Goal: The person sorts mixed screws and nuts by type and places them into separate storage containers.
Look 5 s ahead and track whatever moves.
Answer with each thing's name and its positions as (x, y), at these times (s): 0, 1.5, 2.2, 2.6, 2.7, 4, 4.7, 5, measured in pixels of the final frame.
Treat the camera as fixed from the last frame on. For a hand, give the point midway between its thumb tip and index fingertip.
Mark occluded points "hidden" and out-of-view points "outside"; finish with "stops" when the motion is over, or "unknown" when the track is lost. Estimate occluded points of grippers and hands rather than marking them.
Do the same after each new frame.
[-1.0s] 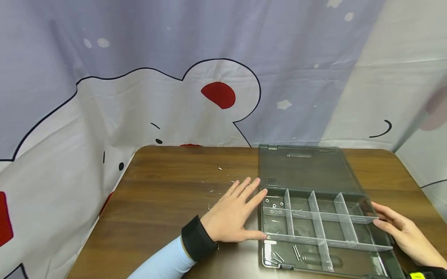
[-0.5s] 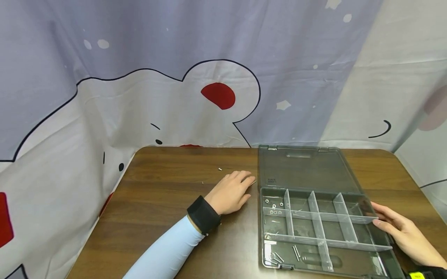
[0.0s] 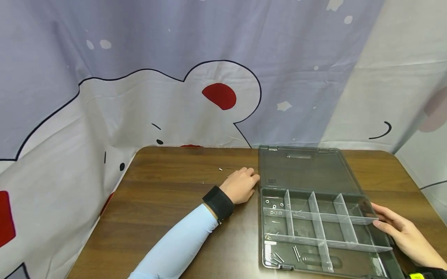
long silver screw: hidden (251, 189) (269, 218) (289, 250) (289, 250) (285, 253) stops
left hand: (252, 183) (246, 191) (273, 226) (279, 240) (280, 240) (245, 188) (232, 188) (233, 189)

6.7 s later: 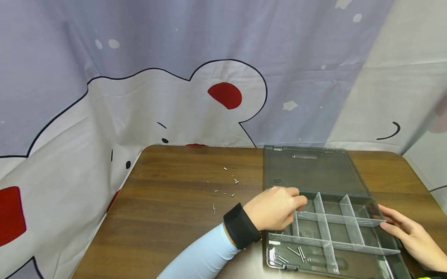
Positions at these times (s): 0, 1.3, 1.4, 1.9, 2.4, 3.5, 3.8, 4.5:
gray plastic compartment box: (324, 211) (321, 212) (320, 212) (304, 211) (297, 211) stops
small silver screw: (233, 195) hidden hidden (234, 195) (236, 193) (266, 206) (278, 216) (285, 223)
left hand: (288, 206) (264, 195) (249, 188) (232, 191) (230, 193) (258, 204) (268, 213) (278, 221)
right hand: (374, 212) (372, 216) (370, 216) (352, 215) (345, 215) stops

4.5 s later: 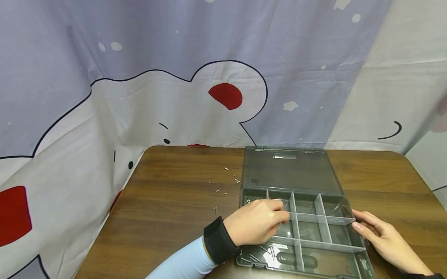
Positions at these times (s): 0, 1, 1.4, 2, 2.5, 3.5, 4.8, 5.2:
short wide-head silver screw: (237, 182) (237, 182) (237, 182) (238, 183) (238, 185) (256, 191) (273, 229) (273, 229)
left hand: (278, 221) (255, 186) (234, 177) (235, 184) (232, 187) (248, 191) (288, 224) (273, 206)

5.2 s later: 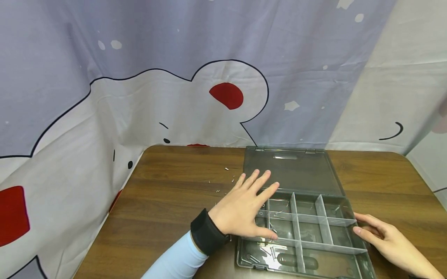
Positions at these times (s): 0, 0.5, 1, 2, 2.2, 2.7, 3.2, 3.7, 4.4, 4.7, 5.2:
short silver screw: hidden hidden hidden (235, 183) (235, 184) (244, 183) (268, 202) (284, 218) (278, 225) stops
left hand: (274, 207) (244, 179) (235, 181) (229, 187) (228, 187) (236, 186) (259, 201) (273, 215) (284, 219) (267, 195) (243, 173)

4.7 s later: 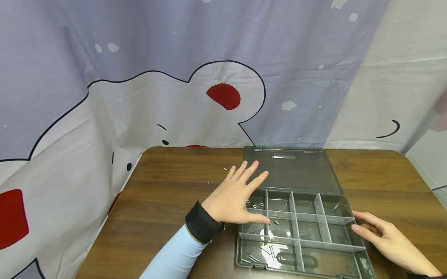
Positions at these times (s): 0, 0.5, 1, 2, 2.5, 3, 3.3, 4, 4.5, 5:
short silver screw: (225, 169) hidden hidden (224, 173) (238, 178) (266, 201) (279, 215) (282, 232) stops
left hand: (265, 195) (241, 173) (229, 175) (218, 182) (230, 183) (259, 200) (271, 213) (285, 224) (245, 180) (221, 171)

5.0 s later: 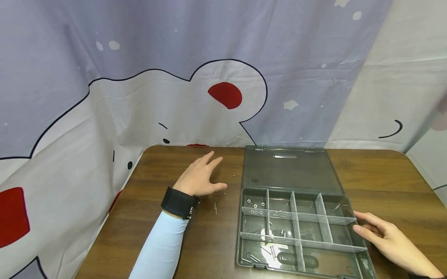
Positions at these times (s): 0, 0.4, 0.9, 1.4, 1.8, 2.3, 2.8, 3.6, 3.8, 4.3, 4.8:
tiny silver screw: hidden hidden (210, 181) (210, 180) (225, 174) (273, 183) (317, 194) hidden hidden hidden hidden
left hand: (222, 170) (212, 179) (208, 179) (206, 181) (219, 178) (262, 186) (300, 196) (312, 205) (290, 197) (250, 178) (236, 172)

